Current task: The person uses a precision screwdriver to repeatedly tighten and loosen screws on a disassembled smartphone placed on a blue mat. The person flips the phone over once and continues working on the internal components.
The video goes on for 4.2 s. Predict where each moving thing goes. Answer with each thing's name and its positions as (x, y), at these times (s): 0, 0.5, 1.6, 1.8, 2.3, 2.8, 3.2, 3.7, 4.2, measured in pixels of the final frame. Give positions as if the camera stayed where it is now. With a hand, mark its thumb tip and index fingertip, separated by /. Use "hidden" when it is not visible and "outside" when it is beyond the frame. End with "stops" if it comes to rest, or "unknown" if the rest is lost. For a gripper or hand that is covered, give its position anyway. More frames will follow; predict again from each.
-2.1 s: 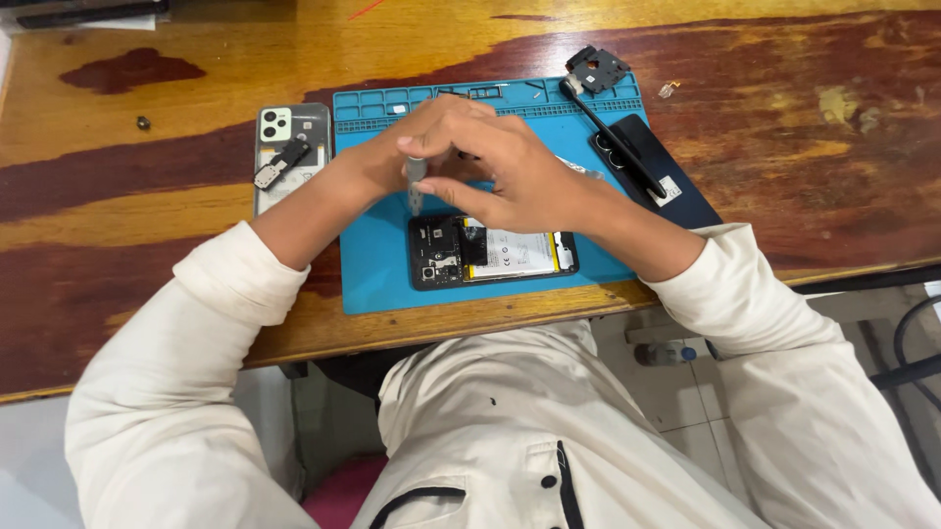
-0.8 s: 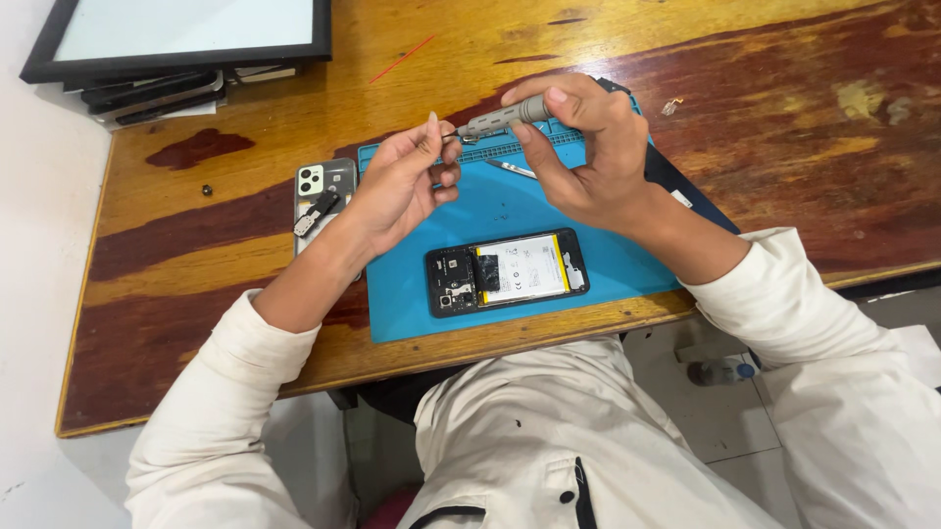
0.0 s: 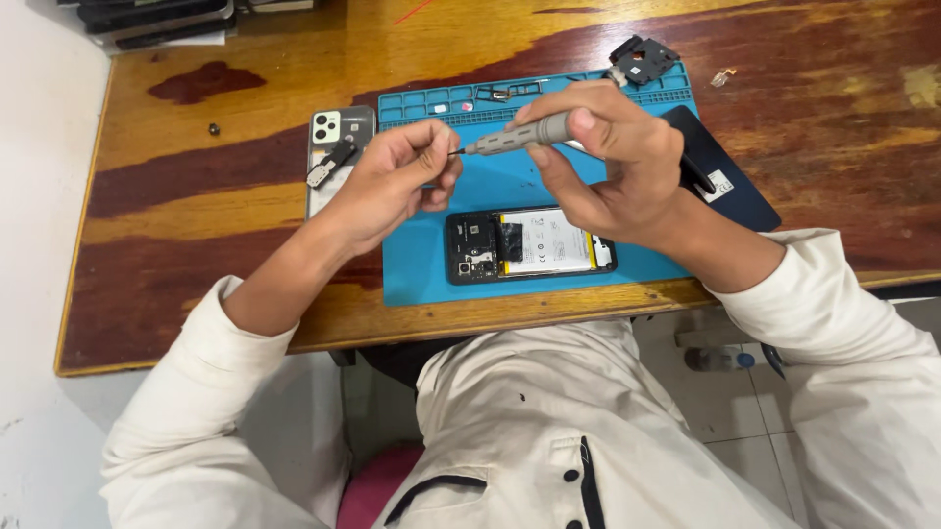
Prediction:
gray precision screwdriver: (518, 137) (515, 144) (513, 145) (504, 155) (470, 238) (464, 250) (465, 246) (456, 253) (452, 257)
left hand: (445, 137)/(450, 163) (439, 135)/(446, 164) (446, 148)/(446, 170) (440, 192)/(440, 206) (445, 293)/(447, 276) (448, 284)/(443, 272) (451, 282)/(444, 270) (447, 282)/(437, 272) (434, 270)/(444, 268)
right hand: (534, 143)/(567, 105) (526, 154)/(570, 122) (523, 153)/(560, 115) (520, 161)/(541, 118) (485, 242)/(477, 211) (484, 255)/(464, 236) (485, 252)/(465, 227) (482, 268)/(451, 258) (475, 277)/(446, 264)

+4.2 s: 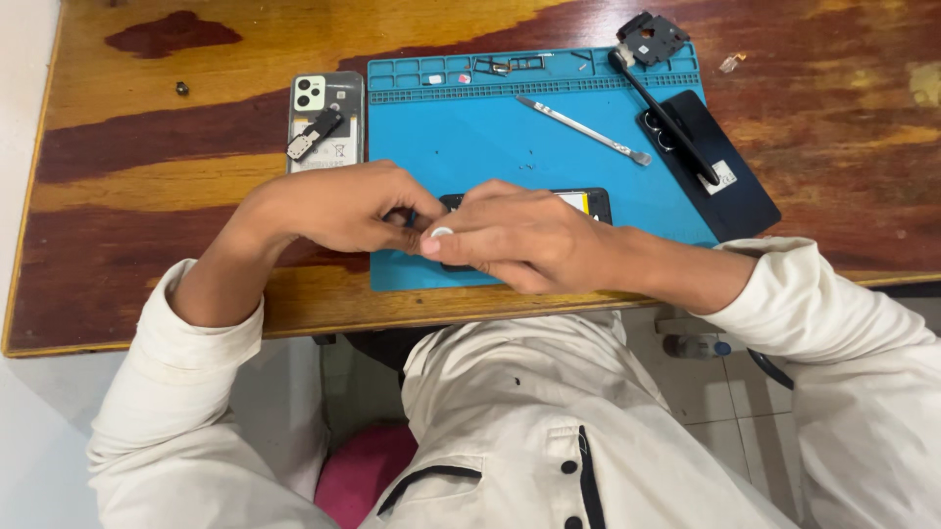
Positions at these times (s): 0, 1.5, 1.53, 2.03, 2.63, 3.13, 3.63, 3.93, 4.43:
gray precision screwdriver: (443, 237) (458, 222) (457, 214) (506, 132) (566, 31) (561, 57) stops
left hand: (421, 249)/(430, 248) (437, 144)/(440, 122) (442, 148)/(446, 126) (517, 170)/(512, 154) (487, 83)/(483, 101) (450, 30)/(458, 67) (455, 42)/(463, 72) stops
right hand: (465, 259)/(436, 245) (470, 242)/(458, 194) (477, 222)/(473, 173) outside (601, 24)/(650, 3) (574, 76)/(647, 49) (567, 77)/(639, 54) stops

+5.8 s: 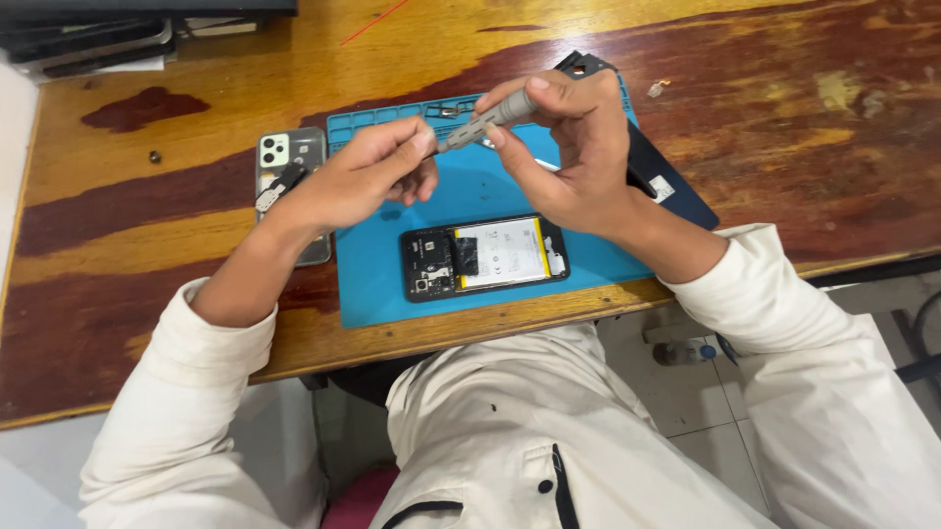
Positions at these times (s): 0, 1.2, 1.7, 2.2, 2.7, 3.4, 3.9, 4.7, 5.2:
gray precision screwdriver: (487, 122) (477, 118) (487, 119) (484, 119) (485, 120) (457, 184) (447, 192) (436, 204) (442, 200)
left hand: (424, 133)/(426, 169) (406, 121)/(415, 154) (410, 114)/(417, 148) (414, 115)/(421, 150) (425, 142)/(421, 168) (425, 234)/(441, 228) (422, 232)/(440, 228) (464, 196)/(467, 182) (459, 182)/(467, 163)
right hand: (495, 131)/(536, 94) (482, 135)/(519, 97) (499, 134)/(546, 97) (497, 134)/(539, 100) (492, 136)/(528, 92) (465, 191)/(456, 145) (461, 203)/(446, 168) (465, 228)/(427, 192) (450, 220)/(435, 187)

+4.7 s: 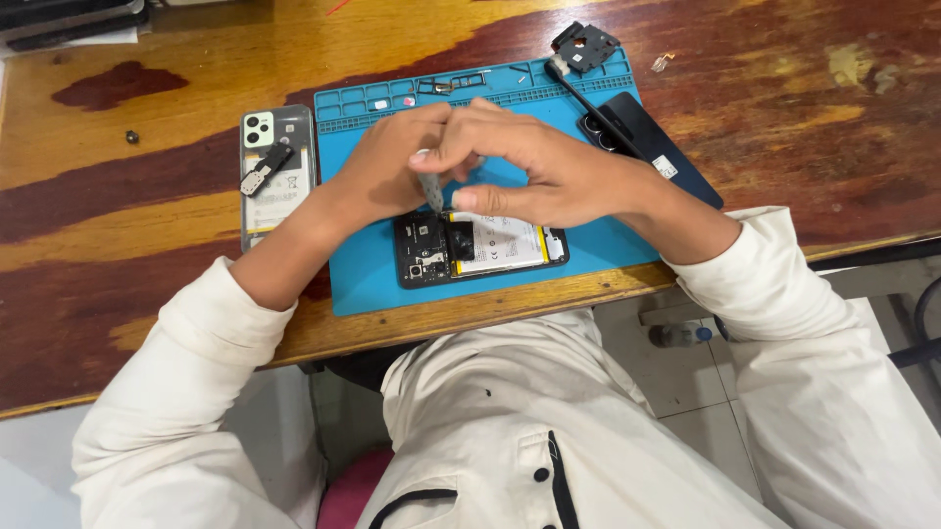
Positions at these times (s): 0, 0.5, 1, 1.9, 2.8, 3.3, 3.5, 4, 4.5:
gray precision screwdriver: (429, 185) (436, 181) (493, 62) (481, 77) (467, 140) (447, 222) (445, 226) (441, 241) (439, 264)
left hand: (458, 177)/(462, 162) (454, 163)/(461, 143) (415, 101)/(419, 121) (412, 87)/(417, 127) (411, 233)/(428, 225) (423, 296)/(437, 281) (423, 294)/(436, 279) (426, 290)/(422, 274) (405, 207)/(430, 196)
right hand: (460, 210)/(419, 173) (444, 202)/(428, 168) (497, 77)/(533, 22) (487, 94)/(529, 58) (478, 154)/(492, 101) (465, 233)/(459, 196) (462, 236)/(456, 205) (463, 249)/(434, 225) (468, 285)/(442, 266)

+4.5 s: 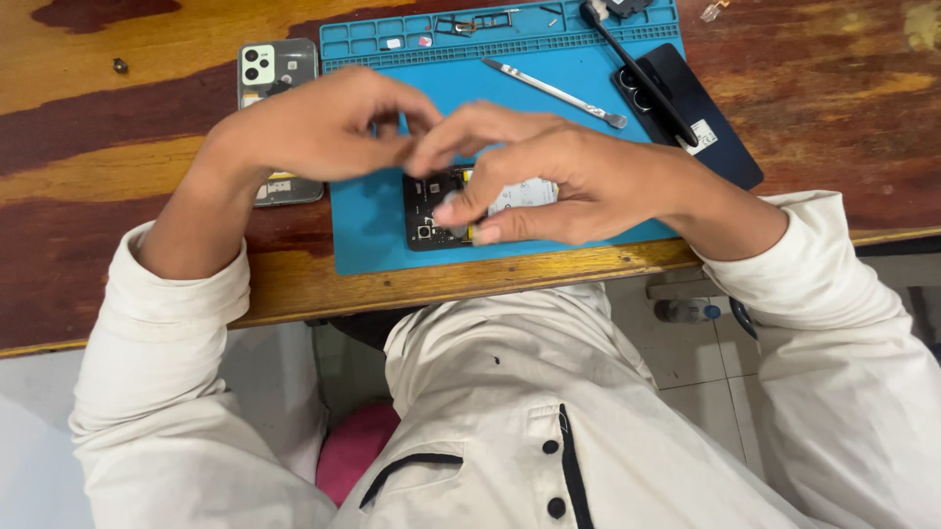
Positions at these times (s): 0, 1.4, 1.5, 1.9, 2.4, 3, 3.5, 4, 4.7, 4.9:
gray precision screwdriver: (454, 220) (455, 194) (444, 194) (515, 20) outside (524, 13) (529, 17) (536, 23) (516, 32) (516, 34)
left hand: (418, 157)/(446, 146) (486, 134)/(484, 114) (485, 124)/(478, 110) (463, 85)/(453, 80) outside/(427, 47) (424, 14)/(436, 58) (441, 33)/(439, 74) (425, 20)/(415, 60) (413, 17)/(411, 61) (407, 14)/(415, 59)
right hand: (484, 245)/(457, 222) (463, 229)/(458, 201) (460, 230)/(451, 202) (525, 24)/outside (543, 7)/outside (532, 31)/outside (533, 28)/outside (542, 39)/outside (517, 51)/(588, 18) (519, 54)/(589, 23)

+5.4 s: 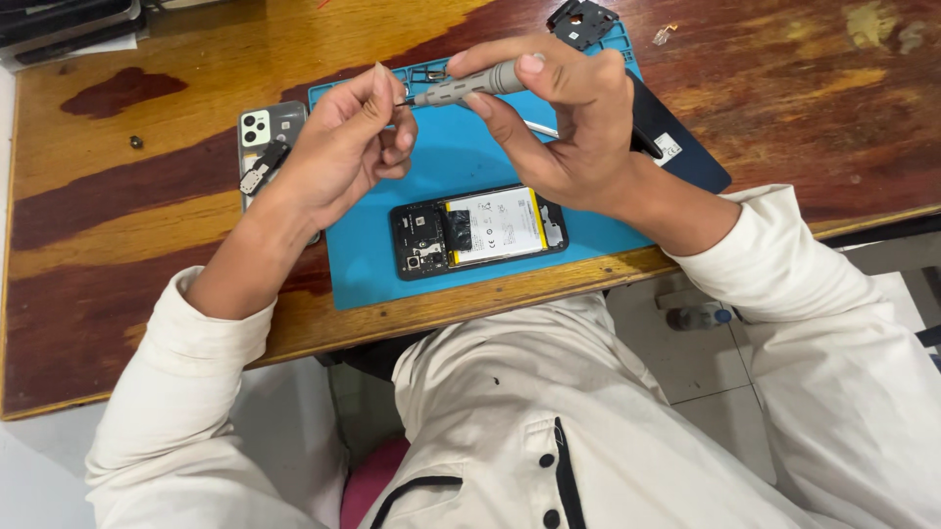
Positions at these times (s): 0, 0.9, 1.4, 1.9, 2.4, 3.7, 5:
gray precision screwdriver: (469, 85) (467, 85) (474, 82) (474, 87) (475, 88) (585, 148) (577, 154)
left hand: (380, 75)/(395, 110) (390, 81)/(397, 114) (377, 76)/(391, 111) (383, 80)/(392, 117) (409, 104)/(403, 126) (560, 199)/(559, 184) (471, 188)/(476, 170)
right hand: (479, 101)/(524, 64) (477, 95)/(519, 57) (482, 97)/(530, 55) (479, 98)/(529, 63) (480, 103)/(527, 43) (578, 153)/(607, 115) (578, 177)/(605, 140)

